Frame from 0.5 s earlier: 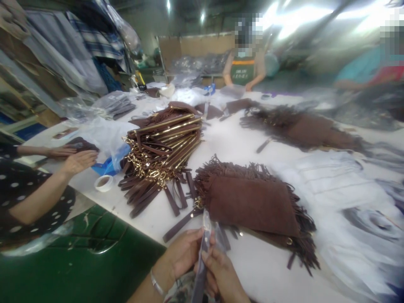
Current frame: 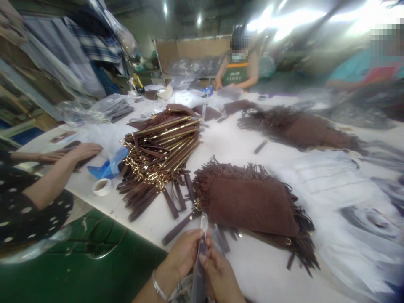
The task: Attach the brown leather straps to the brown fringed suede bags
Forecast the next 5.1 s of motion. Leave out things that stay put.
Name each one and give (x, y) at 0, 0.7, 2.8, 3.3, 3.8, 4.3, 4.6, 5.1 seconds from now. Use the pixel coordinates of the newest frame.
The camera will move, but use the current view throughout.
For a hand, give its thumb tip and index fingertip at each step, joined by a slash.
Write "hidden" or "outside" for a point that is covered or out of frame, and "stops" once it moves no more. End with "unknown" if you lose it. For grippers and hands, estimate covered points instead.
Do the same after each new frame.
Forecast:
brown strap in clear plastic sleeve: (200, 264) (186, 260) hidden hidden (187, 261) (184, 261) (184, 259) (188, 255)
left hand: (206, 232)/(210, 236) (204, 230)/(202, 238) unknown

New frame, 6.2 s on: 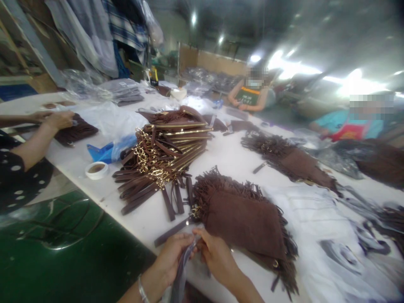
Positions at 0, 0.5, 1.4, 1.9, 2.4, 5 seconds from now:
brown strap in clear plastic sleeve: (183, 264) (181, 266) (178, 268) (184, 269) (185, 271) (288, 157)
left hand: (197, 240)/(196, 241) (196, 240)/(194, 244) (197, 246)/(195, 247) (196, 247)/(197, 250) unknown
right hand: (203, 247)/(192, 233) (201, 247)/(195, 243) (205, 247)/(201, 251) (208, 251)/(202, 254) (207, 249)/(201, 253) (385, 245)/(382, 244)

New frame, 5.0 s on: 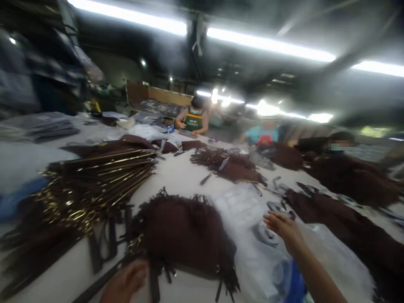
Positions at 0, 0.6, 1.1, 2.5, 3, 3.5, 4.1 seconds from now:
stack of brown fringed suede bags: (184, 236) (180, 231) (180, 229) (160, 259) (163, 262) (164, 266) (165, 261)
left hand: (143, 267)/(145, 264) (133, 254)/(142, 238) (131, 243)/(139, 238) (104, 302)/(102, 266) outside/(115, 266) outside/(95, 287) outside/(95, 292)
right hand: (266, 212)/(267, 212) (190, 257)/(182, 251) (192, 241)/(186, 233) (155, 225)/(163, 225) (156, 226)/(164, 229) (157, 231)/(164, 234) (161, 299)/(155, 283)

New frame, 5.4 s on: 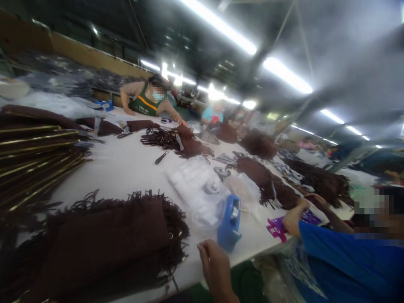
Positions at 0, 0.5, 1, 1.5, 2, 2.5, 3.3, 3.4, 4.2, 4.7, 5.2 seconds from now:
clear plastic sleeve: hidden hidden hidden (209, 228) (205, 249) (188, 265) outside outside outside outside outside
right hand: (201, 247)/(200, 254) (218, 225)/(214, 222) (219, 233)/(212, 223) (218, 229)/(214, 221) (217, 234)/(212, 229) (196, 260)/(192, 257) outside outside outside outside outside

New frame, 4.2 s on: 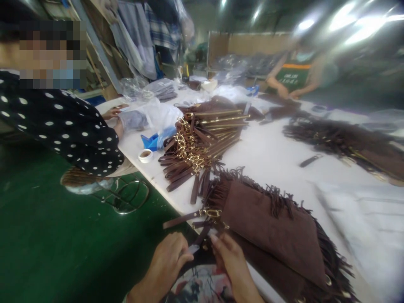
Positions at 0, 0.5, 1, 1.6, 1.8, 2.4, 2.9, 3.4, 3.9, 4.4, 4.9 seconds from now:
clear plastic sleeve: (192, 250) (192, 250) (191, 250) (196, 256) (198, 257) (200, 258) (203, 259) (208, 260) (214, 252) (218, 246) (222, 245)
brown leather strap: (203, 237) (202, 237) (202, 238) (202, 238) (202, 239) (204, 241) (206, 245) (211, 247) (216, 243) (220, 240) (223, 240)
left hand: (192, 253)/(185, 256) (188, 246)/(188, 254) (189, 243)/(188, 253) (196, 247)/(195, 258) (198, 249)/(197, 259) (200, 250)/(197, 261) (203, 247)/(206, 253) (208, 243)/(210, 247) (212, 239)/(213, 235) (215, 235)/(216, 232) (222, 229)/(222, 230)
right hand: (214, 235)/(216, 248) (209, 233)/(208, 238) (213, 236)/(210, 238) (211, 233)/(209, 237) (211, 232)/(209, 238) (211, 234)/(211, 239) (214, 235)/(210, 238) (218, 243)/(217, 252) (228, 238)/(223, 246) (231, 234)/(227, 241) (233, 232)/(230, 239)

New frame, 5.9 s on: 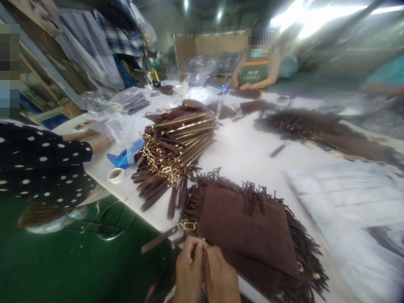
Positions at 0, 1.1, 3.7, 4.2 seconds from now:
clear plastic sleeve: (203, 263) (200, 271) hidden hidden
brown leather strap: (203, 258) (200, 266) hidden hidden
right hand: (207, 258)/(202, 249) (208, 265)/(201, 249) outside outside

